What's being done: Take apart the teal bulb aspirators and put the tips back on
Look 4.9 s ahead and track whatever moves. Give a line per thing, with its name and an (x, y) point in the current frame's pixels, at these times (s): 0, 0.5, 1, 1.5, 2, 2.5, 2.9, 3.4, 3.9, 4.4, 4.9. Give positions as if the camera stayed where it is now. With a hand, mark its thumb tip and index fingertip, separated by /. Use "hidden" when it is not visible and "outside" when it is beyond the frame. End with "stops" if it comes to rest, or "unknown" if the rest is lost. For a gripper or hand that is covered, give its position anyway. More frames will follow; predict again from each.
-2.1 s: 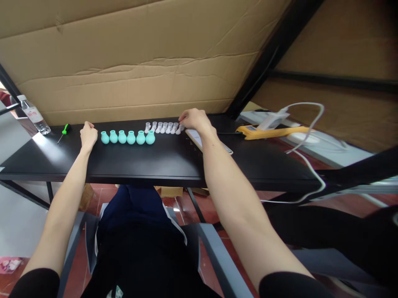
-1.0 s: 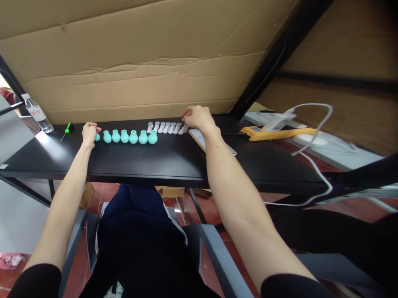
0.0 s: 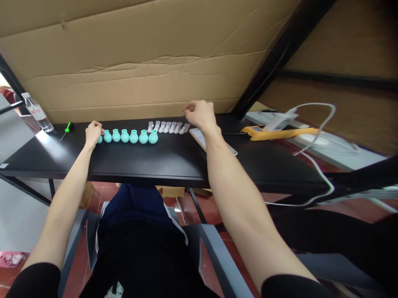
teal aspirator bulb: (153, 137) (153, 137) (153, 137) (153, 137) (153, 137) (152, 133) (131, 130) (124, 126) (124, 126) (124, 126) (121, 132)
clear plastic aspirator tube: (151, 125) (151, 125) (151, 125) (151, 125) hidden hidden hidden (150, 125) (150, 125) (134, 119) (127, 131)
left hand: (99, 127)/(102, 127) (114, 124)/(113, 121) (117, 129)/(117, 131) (117, 129)/(119, 125) (113, 124)/(114, 123) (115, 124)/(115, 117) (132, 134)/(132, 124) (122, 131)/(125, 123) (122, 130)/(124, 123) (122, 131)/(125, 123) (124, 132)/(124, 130)

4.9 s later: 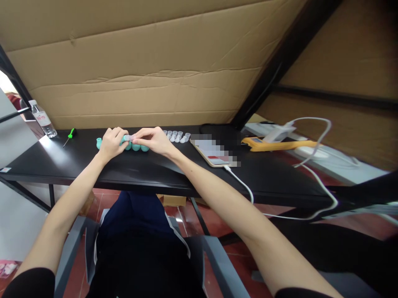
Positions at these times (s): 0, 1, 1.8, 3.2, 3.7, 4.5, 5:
teal aspirator bulb: (124, 139) hidden (126, 140) hidden hidden (118, 132) (119, 132)
clear plastic aspirator tube: (130, 138) (131, 147) (131, 139) (128, 136) (126, 137) (129, 135) (129, 135)
left hand: (126, 139)/(127, 137) (133, 144)/(127, 148) (131, 136)/(125, 141) (131, 135)/(123, 135) (134, 137)/(123, 136) (138, 140)/(125, 134) (137, 139)/(125, 134)
right hand: (130, 144)/(132, 143) (130, 153)/(131, 155) (128, 141)/(131, 143) (152, 136)/(149, 137) (132, 136)/(136, 137) (137, 133)/(139, 139) (134, 138)/(137, 141)

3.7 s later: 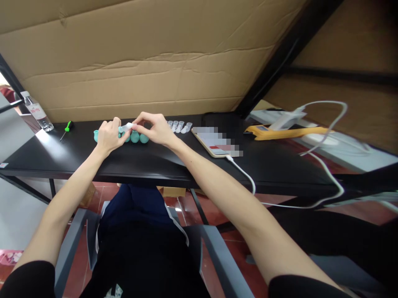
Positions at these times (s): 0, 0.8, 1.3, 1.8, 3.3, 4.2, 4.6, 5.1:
teal aspirator bulb: hidden (116, 124) (116, 124) (119, 127) (121, 131) (125, 135) stops
clear plastic aspirator tube: (123, 128) (127, 126) (127, 127) (130, 129) (134, 138) (134, 140) stops
small white aspirator tip: (129, 126) (134, 125) (132, 127) (134, 130) (136, 138) hidden hidden (141, 145)
left hand: (132, 129)/(120, 128) (136, 132)/(122, 126) (135, 131)/(122, 126) (133, 132)/(125, 128) (134, 141)/(130, 137) (134, 143)/(132, 137) (135, 147)/(131, 137) (134, 147)/(134, 136)
right hand: (129, 127)/(133, 129) (135, 124)/(137, 131) (132, 129)/(135, 132) (129, 131)/(134, 135) (133, 141)/(139, 145) (133, 143)/(142, 146) (130, 145)/(140, 150) (131, 139)/(140, 145)

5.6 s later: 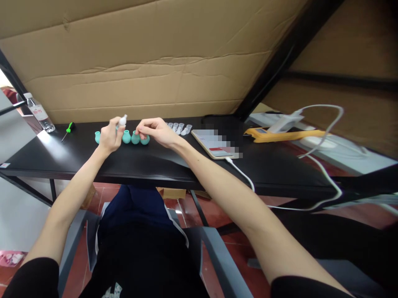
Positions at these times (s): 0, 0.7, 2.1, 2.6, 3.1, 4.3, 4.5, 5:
teal aspirator bulb: (118, 127) (93, 120) (99, 126) stops
clear plastic aspirator tube: (122, 122) (93, 111) (97, 119) stops
small white aspirator tip: (125, 117) (93, 105) (96, 113) stops
left hand: (121, 128)/(122, 120) (97, 111)/(90, 110) (99, 122)/(96, 121) (98, 122)/(96, 121) (92, 113)/(89, 112) (94, 110)/(91, 112) stops
right hand: (135, 128)/(137, 135) (157, 112)/(155, 114) (155, 124)/(156, 126) (154, 123)/(155, 125) (152, 125)/(151, 127) (152, 120)/(149, 121) (148, 117)/(150, 120) (144, 128)/(146, 127)

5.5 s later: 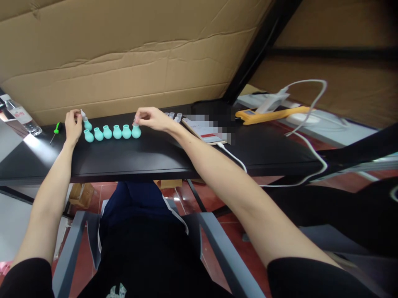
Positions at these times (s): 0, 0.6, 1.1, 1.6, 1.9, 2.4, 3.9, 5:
small white aspirator tip: hidden hidden hidden hidden hidden hidden (140, 109) (133, 118)
right hand: (133, 125)/(138, 122) (133, 127)/(138, 124) (133, 128)/(137, 127) (134, 128)/(137, 128) (133, 121)/(137, 126) (127, 120)/(131, 115) (139, 103)/(138, 106) (137, 117)/(133, 120)

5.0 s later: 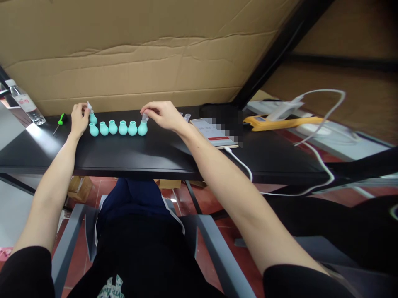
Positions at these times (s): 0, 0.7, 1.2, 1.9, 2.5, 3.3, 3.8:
right hand: (143, 112)/(138, 116) (145, 114)/(140, 120) (143, 113)/(141, 119) (141, 116)/(139, 120) (143, 117)/(138, 121) (141, 116)/(139, 120) (141, 117)/(132, 107)

